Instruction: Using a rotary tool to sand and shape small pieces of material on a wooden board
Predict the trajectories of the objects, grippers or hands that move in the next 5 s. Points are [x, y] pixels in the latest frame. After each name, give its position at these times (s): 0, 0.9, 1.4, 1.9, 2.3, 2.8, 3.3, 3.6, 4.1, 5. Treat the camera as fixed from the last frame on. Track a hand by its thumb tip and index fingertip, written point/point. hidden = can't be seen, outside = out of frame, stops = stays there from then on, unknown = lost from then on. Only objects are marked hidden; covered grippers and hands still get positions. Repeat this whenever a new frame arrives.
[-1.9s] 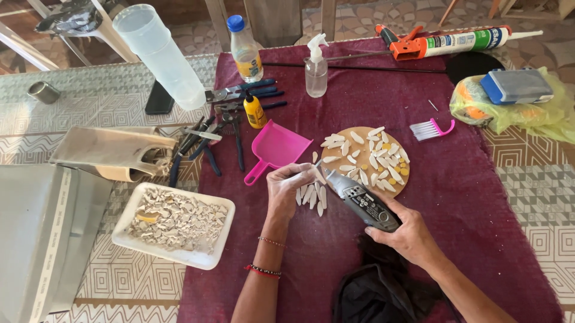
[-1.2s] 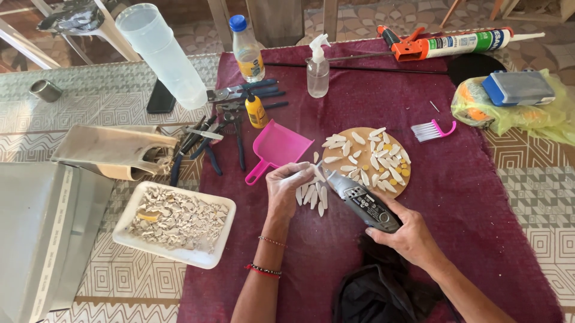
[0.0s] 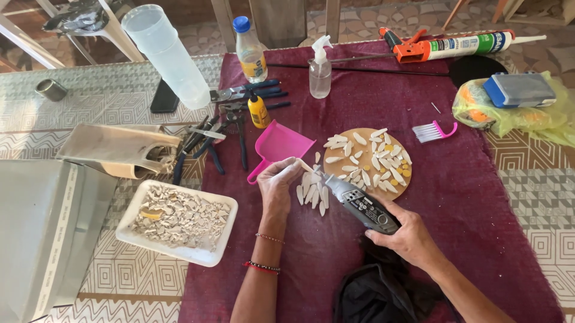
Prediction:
slim white petal-shaped piece: [305, 166] [305, 162] [318, 165] [319, 166] [319, 165] [319, 166] [321, 165] stops
left hand: [298, 162]/[295, 159] [314, 168]/[305, 159] [322, 172]/[320, 168] [326, 173]/[324, 170] [328, 173]/[324, 171] [325, 173]/[320, 169] [323, 173]/[320, 169] stops

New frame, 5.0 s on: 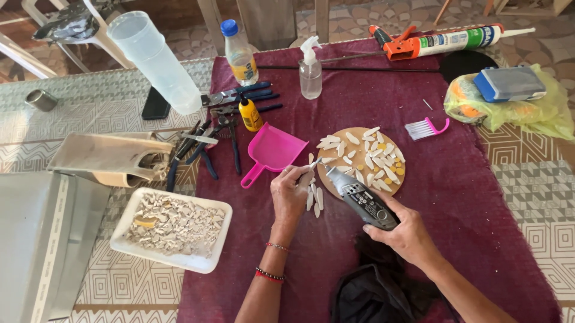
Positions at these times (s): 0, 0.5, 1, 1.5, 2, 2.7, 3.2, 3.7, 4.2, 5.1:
gray and black rotary tool: [361, 198] [362, 198] [361, 199] [362, 198] [362, 199] [365, 196] [363, 197] [372, 189] [369, 190] [364, 194]
left hand: [312, 173]/[313, 168] [312, 173]/[313, 168] [311, 173]/[313, 169] [310, 172]/[313, 169] [312, 172]/[314, 166] [311, 172]/[313, 166] [311, 170]/[314, 167] [312, 169]/[308, 164] [313, 170]/[307, 162] [311, 172]/[296, 170]
right hand: [366, 229]/[368, 190] [367, 228]/[371, 188] [366, 228]/[369, 190] [367, 228]/[370, 189] [367, 230]/[368, 191] [368, 227]/[373, 188] [367, 228]/[372, 187] [371, 223]/[381, 188] [370, 223]/[380, 188] [366, 224]/[375, 185]

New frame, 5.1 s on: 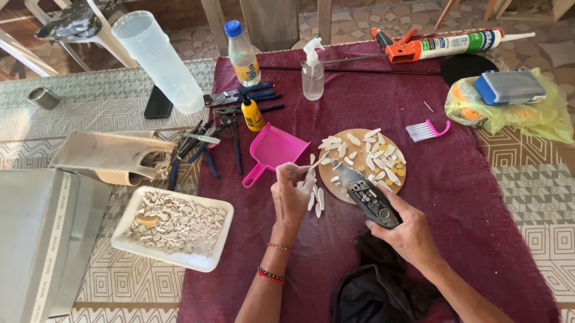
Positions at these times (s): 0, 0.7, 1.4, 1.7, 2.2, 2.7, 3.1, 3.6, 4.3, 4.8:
gray and black rotary tool: [366, 195] [370, 193] [369, 192] [362, 201] [368, 196] [358, 204] [363, 199] [374, 187] [411, 176] [437, 165]
left hand: [313, 172]/[298, 170] [313, 175]/[296, 171] [313, 174]/[297, 173] [313, 175]/[298, 173] [314, 174]/[298, 173] [312, 174]/[298, 175] [313, 176]/[298, 174] [305, 165]/[298, 160] [311, 175]/[310, 171] [361, 179]/[367, 177]
right hand: [367, 225]/[376, 186] [372, 225]/[383, 184] [371, 224]/[382, 185] [366, 231]/[371, 189] [371, 226]/[379, 186] [363, 234]/[370, 189] [367, 230]/[373, 187] [372, 218]/[385, 185] [407, 202]/[406, 190] [430, 190]/[429, 181]

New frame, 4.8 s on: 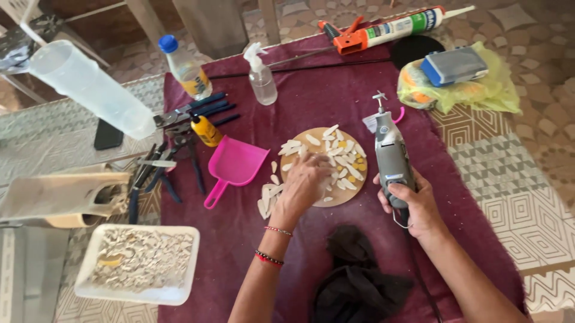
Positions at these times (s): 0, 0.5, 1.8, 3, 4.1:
gray and black rotary tool: [393, 159] [396, 158] [339, 187] [328, 207] [328, 207]
left hand: [327, 180]/[332, 178] [346, 175]/[344, 160] [270, 183]/[267, 177] [276, 190]/[260, 189] [276, 190]/[256, 192]
right hand: [389, 185]/[388, 175] [393, 185]/[391, 176] [341, 219]/[349, 183] [336, 232]/[339, 194] [337, 231]/[338, 194]

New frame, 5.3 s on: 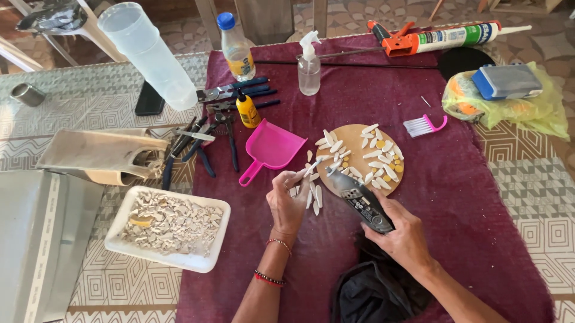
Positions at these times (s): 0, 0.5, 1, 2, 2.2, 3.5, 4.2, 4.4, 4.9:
gray and black rotary tool: [360, 200] [355, 207] [353, 208] [379, 186] [376, 190] [373, 192] stops
wider white petal-shaped piece: [312, 168] [310, 170] [310, 170] [316, 171] [314, 172] [306, 162] stops
left hand: [309, 176]/[294, 176] [309, 177]/[292, 176] [309, 177]/[292, 176] [314, 179]/[309, 172] [313, 180]/[308, 172] [305, 172]/[292, 159] [297, 168]/[305, 160] stops
right hand: [364, 225]/[373, 188] [361, 229]/[369, 195] [361, 230]/[367, 196] [376, 217]/[390, 183] [373, 219]/[387, 183] [371, 222]/[382, 185] stops

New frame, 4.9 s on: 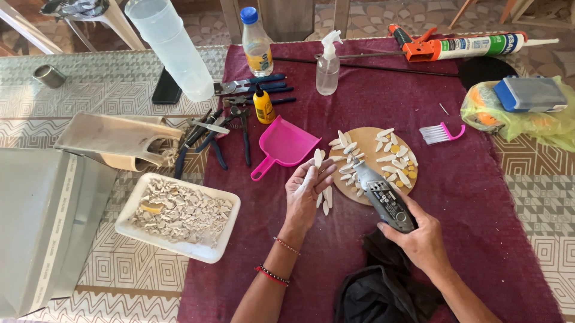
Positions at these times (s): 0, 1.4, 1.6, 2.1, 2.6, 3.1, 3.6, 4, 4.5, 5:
gray and black rotary tool: [384, 196] [376, 204] stops
wider white petal-shaped piece: [318, 159] [329, 165] stops
left hand: [314, 167]/[320, 161] [324, 175]/[305, 172] [325, 175]/[305, 171] [325, 174]/[304, 170] [325, 174]/[305, 171] [326, 175]/[306, 171] [326, 174]/[307, 171] [322, 174]/[303, 171] [324, 176]/[306, 171] [325, 175]/[308, 172]
right hand: [381, 227]/[394, 190] [375, 233]/[387, 193] [374, 235]/[383, 193] [375, 233]/[385, 192] [373, 235]/[382, 191] [375, 234]/[383, 191] [375, 235]/[384, 192] [374, 235]/[383, 192] [377, 233]/[390, 193] [376, 234]/[385, 192]

